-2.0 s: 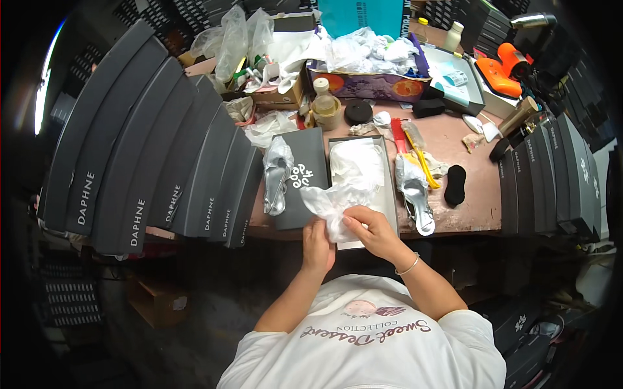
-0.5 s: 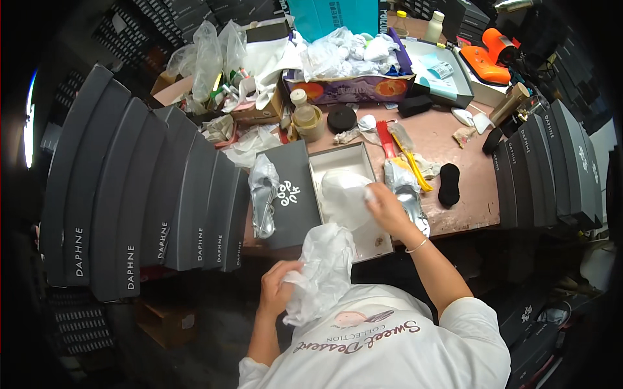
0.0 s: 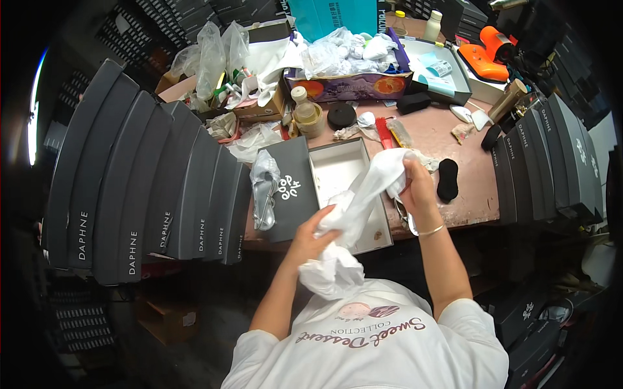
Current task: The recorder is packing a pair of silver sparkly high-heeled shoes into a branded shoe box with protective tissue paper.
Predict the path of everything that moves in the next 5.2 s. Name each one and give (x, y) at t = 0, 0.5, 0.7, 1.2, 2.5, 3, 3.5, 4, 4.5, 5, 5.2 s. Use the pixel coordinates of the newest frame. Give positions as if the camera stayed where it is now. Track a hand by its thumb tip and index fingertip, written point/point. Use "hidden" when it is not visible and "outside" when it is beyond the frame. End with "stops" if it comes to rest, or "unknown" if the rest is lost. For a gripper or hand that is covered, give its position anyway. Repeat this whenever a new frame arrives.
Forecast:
translucent white shoe bag: (331, 270) (337, 274) (338, 267) (270, 262) (240, 137) stops
ribbed white tissue sheet: (368, 190) (335, 188) (354, 186) (376, 183) (358, 173) (348, 168) (332, 150) (331, 157) (330, 180) (322, 219) (340, 230)
small white paper packet: hidden hidden hidden hidden hidden (356, 222) (347, 213) (341, 208) (370, 238) (389, 218) (367, 250)
left hand: (340, 231)/(335, 206) (323, 230)/(318, 219) (322, 238)/(316, 234) (285, 225)/(274, 203) (313, 178)/(336, 171) (292, 175)/(283, 161) (268, 143)/(267, 132) (269, 144)/(266, 134) (276, 168)/(264, 145) (269, 196)/(271, 176) (272, 199)/(273, 178)
right hand: (403, 163)/(390, 156) (345, 220)/(341, 207) (381, 189)/(374, 177) (406, 181)/(385, 168) (356, 239)/(351, 231) (379, 198)/(363, 186) (348, 214)/(348, 202) (341, 191)/(338, 182) (354, 215)/(350, 211) (374, 184)/(373, 183) (351, 231)/(353, 228)

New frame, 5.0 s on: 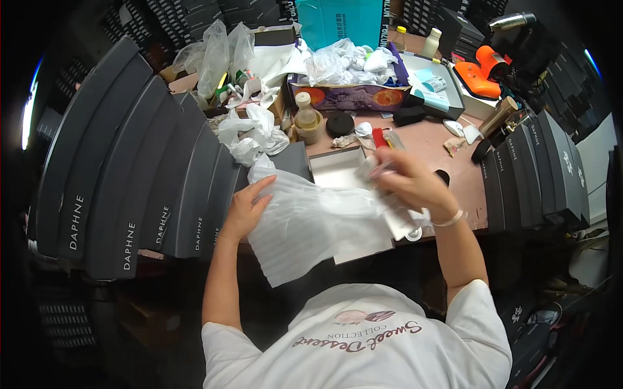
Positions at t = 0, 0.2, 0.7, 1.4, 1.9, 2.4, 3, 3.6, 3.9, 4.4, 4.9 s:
silver high-heeled shoe: (413, 226) (413, 226) (413, 226) (413, 226) (413, 226) (413, 226) (413, 226) (413, 226) (400, 191) (376, 264) (369, 241)
translucent white shoe bag: (243, 136) (243, 136) (243, 136) (243, 136) (243, 136) (243, 136) (243, 136) (239, 136) (248, 128) (319, 172) (349, 189)
ribbed white tissue sheet: (321, 222) (335, 232) (333, 216) (335, 209) (344, 203) (348, 207) (379, 202) (362, 207) stops
gray shoe box with white interior: (350, 202) (350, 202) (350, 202) (350, 202) (350, 202) (350, 202) (383, 191) (344, 207) stops
small white paper packet: (394, 216) (363, 254) (335, 196) (335, 197) (344, 204) (338, 203) (367, 206) stops
left hand: (268, 198)/(271, 178) (271, 201)/(272, 180) (279, 194)/(282, 170) (347, 219)/(344, 202) (349, 220)/(345, 201) (332, 221)/(315, 206) (340, 192)/(342, 172) (242, 158)/(244, 145) (232, 119)/(229, 114) (309, 189)/(306, 183) (327, 215)/(327, 200)
right hand: (376, 186)/(374, 185) (346, 236)/(347, 233) (338, 197)/(341, 196) (375, 197)/(382, 191) (410, 126)/(410, 123) (349, 215)/(348, 194) (416, 214)/(427, 161) (381, 231)/(391, 201) (403, 226)/(404, 201) (392, 259)/(362, 237) (389, 235)/(365, 220)

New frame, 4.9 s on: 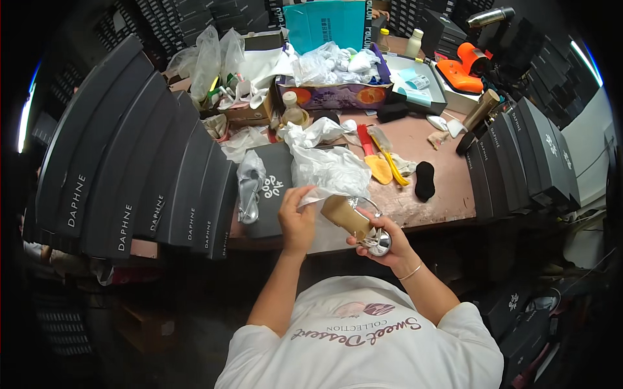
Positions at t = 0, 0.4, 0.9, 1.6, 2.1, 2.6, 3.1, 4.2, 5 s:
silver high-heeled shoe: (354, 222) (362, 215) (373, 177) (291, 158) (331, 208) (372, 162) (381, 179) (378, 186) (378, 186)
translucent white shoe bag: (333, 173) (340, 186) (375, 190) (313, 163) (323, 198) (352, 166) (375, 182) (383, 185) (383, 185)
translucent white shoe bag: (319, 132) (319, 132) (319, 132) (319, 132) (319, 132) (319, 132) (319, 132) (302, 216) (249, 275)
left hand: (314, 202)/(314, 188) (351, 229)/(365, 213) (391, 280)/(407, 271) (301, 182)/(290, 173) (304, 226)/(308, 210) (309, 190)/(307, 179) (382, 222)/(379, 212) (237, 227)/(258, 199) (220, 268)/(222, 263)
right hand: (374, 221)/(351, 208) (369, 199)/(352, 189) (367, 186)/(364, 172) (337, 240)/(332, 220) (363, 227)/(363, 189) (380, 192)/(393, 166) (380, 199)/(394, 185) (309, 201)/(307, 207) (234, 210)/(240, 176)

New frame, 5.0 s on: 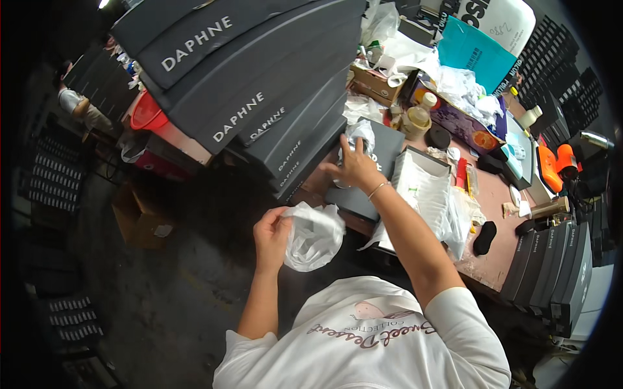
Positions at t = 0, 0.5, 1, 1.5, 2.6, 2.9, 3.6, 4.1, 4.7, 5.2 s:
silver high-heeled shoe: (354, 151) (413, 242) (422, 230) (427, 188) (439, 185) (420, 165) (405, 156) (402, 169) (402, 172) (384, 162)
translucent white shoe bag: (312, 236) (358, 200) (419, 218) (428, 194) (436, 196) (430, 185) (413, 176) (405, 188) (399, 169) (384, 160)
left hand: (288, 215)/(291, 210) (341, 173)/(341, 164) (422, 289)/(442, 283) (434, 293)/(450, 287) (403, 286)/(401, 278) (425, 190)/(421, 172) (414, 188)/(406, 166) (408, 192)/(397, 170) (390, 201)/(386, 189) (387, 195)/(376, 181)
right hand: (327, 166)/(348, 137) (448, 269)/(423, 230) (423, 214)/(421, 195) (428, 206)/(429, 190) (440, 216)/(443, 200) (431, 212)/(435, 197) (482, 241)/(498, 216) (377, 250)/(374, 228) (386, 210)/(393, 191) (424, 221)/(414, 191)

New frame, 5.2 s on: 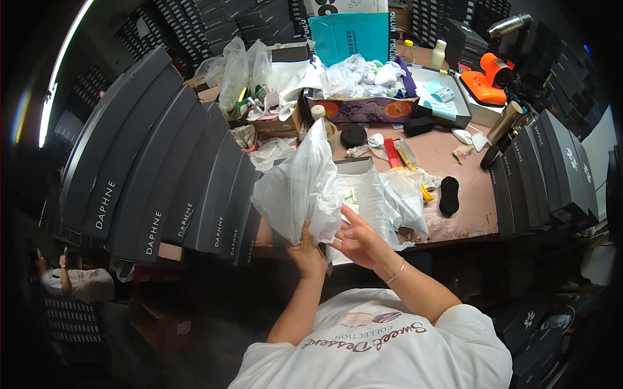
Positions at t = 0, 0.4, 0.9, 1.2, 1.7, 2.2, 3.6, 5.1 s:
silver high-heeled shoe: (406, 204) (406, 204) (406, 204) (406, 204) (406, 204) (406, 204) (406, 173) (355, 201)
silver high-heeled shoe: (297, 194) (418, 199) (339, 210) (346, 212) (345, 212) hidden hidden (335, 206)
translucent white shoe bag: (404, 202) (404, 202) (404, 202) (404, 202) (404, 202) (404, 202) (381, 186) (356, 200)
translucent white shoe bag: (302, 190) (418, 199) (339, 210) (346, 212) (345, 212) hidden hidden (335, 206)
ribbed white tissue sheet: (362, 199) (362, 199) (351, 212) (341, 225) (355, 218) (365, 214) (365, 245) (373, 233)
left hand: (309, 222)/(298, 214) (402, 258)/(391, 231) (319, 263)/(321, 266) (290, 269)/(290, 267) (315, 273)/(314, 271) (359, 228)/(357, 211) (321, 248)/(318, 247) (371, 207)/(357, 197)
right hand: (344, 229)/(328, 207) (411, 214)/(407, 199) (344, 237)/(343, 220) (351, 236)/(354, 216) (338, 245)/(339, 234) (349, 242)/(347, 226) (426, 201)/(429, 173) (385, 228)/(384, 224)

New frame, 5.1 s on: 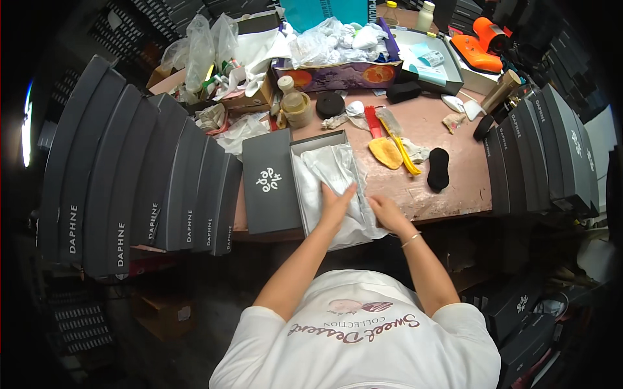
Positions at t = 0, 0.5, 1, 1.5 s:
ribbed white tissue sheet: (355, 209) (368, 179) (325, 192) (334, 193)
gray box lid with white logo: (270, 181) (270, 181) (270, 182) (236, 161)
left hand: (350, 183)/(335, 172) (350, 185)/(333, 170) (250, 212)/(248, 211) (235, 226)/(242, 210)
right hand: (368, 205)/(367, 200) (424, 169)/(422, 159) (319, 211)/(313, 176) (347, 162)/(335, 144)

